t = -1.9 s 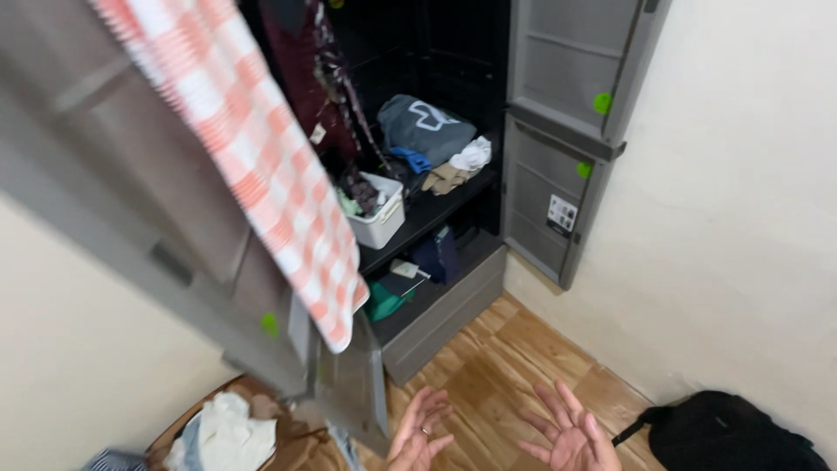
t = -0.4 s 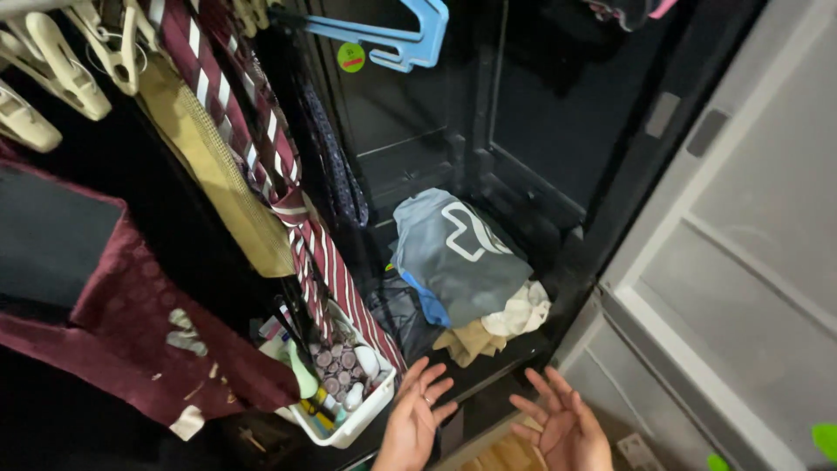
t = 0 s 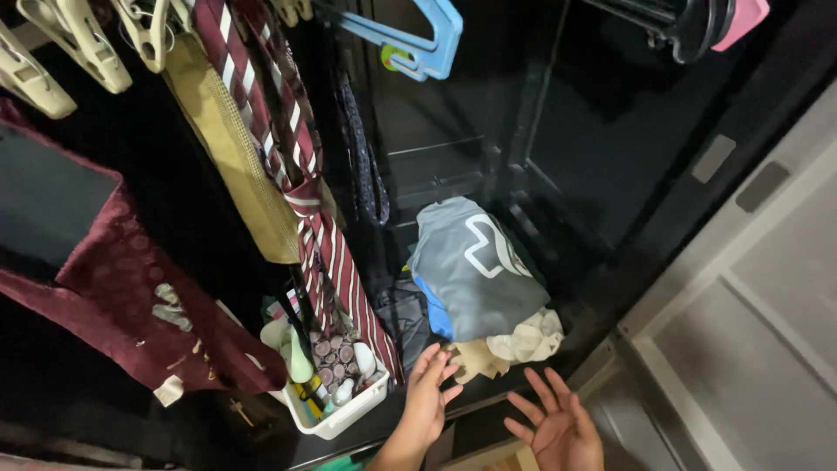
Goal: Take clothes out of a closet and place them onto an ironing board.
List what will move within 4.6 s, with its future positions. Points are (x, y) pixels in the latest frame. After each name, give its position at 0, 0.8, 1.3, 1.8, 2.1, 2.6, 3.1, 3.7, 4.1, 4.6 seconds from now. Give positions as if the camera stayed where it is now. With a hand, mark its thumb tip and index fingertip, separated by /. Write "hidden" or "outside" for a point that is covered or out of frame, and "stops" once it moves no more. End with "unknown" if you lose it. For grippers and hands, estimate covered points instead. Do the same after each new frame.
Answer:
folded gray hoodie with white logo and blue fabric: (473, 271) (478, 267) (487, 328) (492, 382) (491, 403) (503, 398) outside outside hidden hidden
left hand: (439, 357)/(441, 345) (472, 312)/(473, 305) (458, 390)/(460, 368) (451, 386)/(469, 394) (452, 405)/(464, 405) (462, 386)/(468, 355) (513, 445)/(524, 417) outside unknown
right hand: (574, 387)/(545, 365) (564, 367)/(540, 355) (523, 357)/(508, 357) (579, 439)/(556, 438) (562, 406)/(544, 402) (556, 418)/(560, 391) outside outside unknown

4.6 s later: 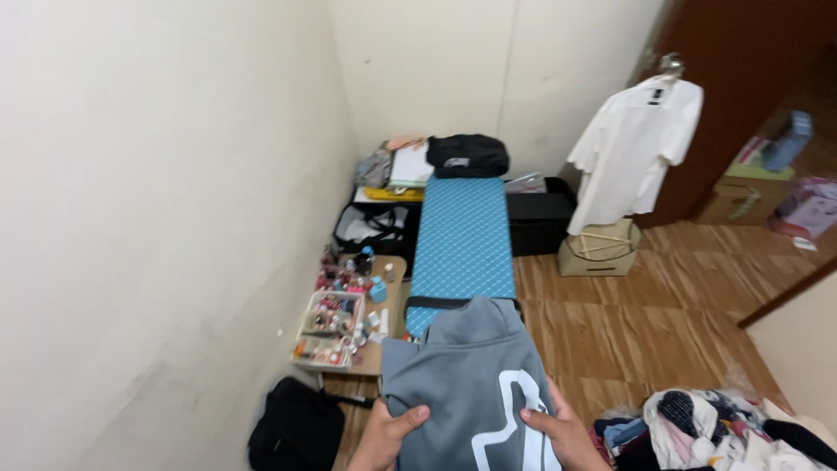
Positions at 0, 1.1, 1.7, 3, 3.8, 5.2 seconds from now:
folded gray hoodie with white logo and blue fabric: (471, 395) (586, 242) (513, 186) (466, 197) (437, 189) hidden
left hand: (425, 408)/(421, 380) (557, 262)/(550, 247) (496, 192)/(487, 195) (482, 209)/(469, 227) (527, 283)/(510, 303) outside
right hand: (524, 410)/(526, 371) (625, 260)/(624, 232) (536, 173)/(528, 167) (495, 196)/(474, 192) (480, 261)/(468, 278) outside

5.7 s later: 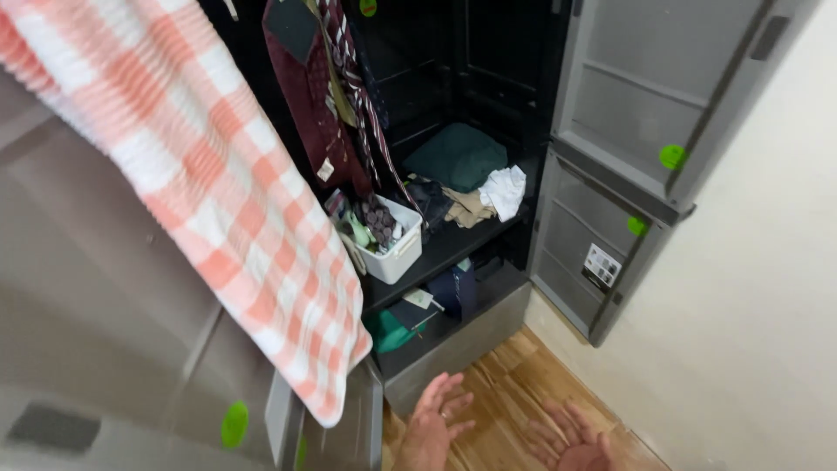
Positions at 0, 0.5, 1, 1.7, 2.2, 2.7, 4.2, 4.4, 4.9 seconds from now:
folded dark green garment: (456, 156) (456, 156) (456, 156) (456, 156) (459, 157) (466, 158) (475, 154) (488, 174) (493, 174)
left hand: (423, 414)/(444, 374) (429, 302)/(449, 287) (472, 223)/(476, 217) (463, 197)/(459, 196) (456, 182)/(455, 192) (458, 178)/(457, 174) (497, 182)/(482, 143) (472, 171)/(471, 164) (442, 160)/(458, 162)
right hand: (605, 432)/(564, 402) (569, 294)/(541, 281) (555, 199)/(532, 199) (522, 172)/(507, 176) (494, 173)/(491, 183) (501, 158)/(483, 169) (516, 163)/(491, 174) (516, 166)/(492, 174) (525, 165)/(497, 173)

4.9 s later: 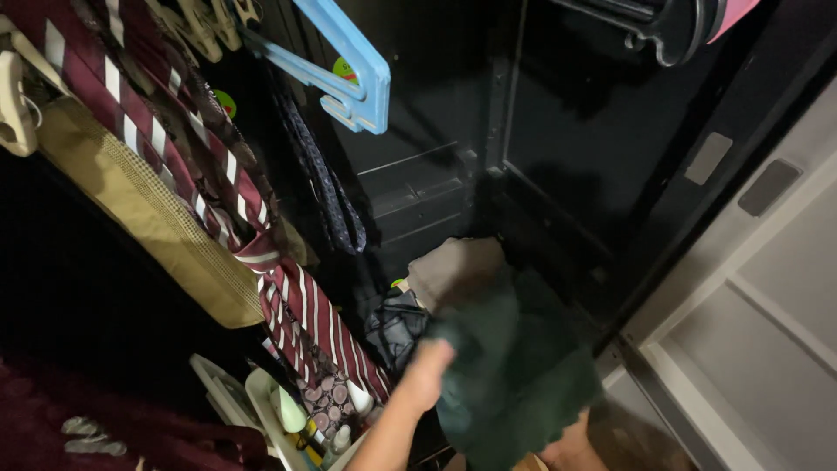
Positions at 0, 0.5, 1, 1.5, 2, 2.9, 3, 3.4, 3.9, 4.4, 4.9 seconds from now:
folded dark green garment: (514, 370) (509, 368) (489, 376) (503, 378) (531, 406) outside outside hidden hidden hidden hidden
left hand: (436, 332)/(463, 327) (512, 406)/(513, 351) (467, 375)/(471, 350) (451, 391)/(460, 347) (477, 407)/(481, 372) outside outside outside unknown
right hand: (570, 360)/(522, 352) (550, 374)/(526, 363) (481, 405)/(481, 360) (543, 368)/(542, 355) (569, 411)/(571, 386) outside outside outside unknown

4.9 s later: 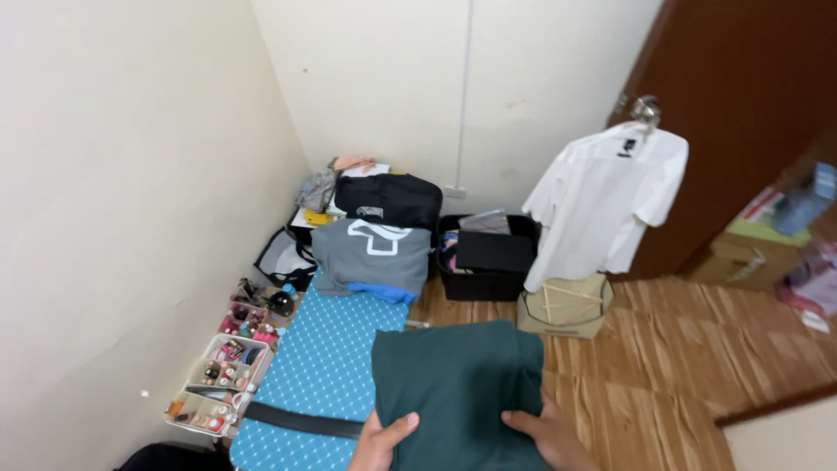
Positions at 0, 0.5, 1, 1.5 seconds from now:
folded dark green garment: (459, 399) (433, 283) (387, 242) (361, 250)
left hand: (411, 415)/(406, 385) (403, 311)/(391, 289) (371, 258)/(357, 263) (361, 264)/(339, 282)
right hand: (507, 408)/(508, 379) (470, 291)/(463, 273) (415, 232)/(404, 224) (381, 234)/(362, 221)

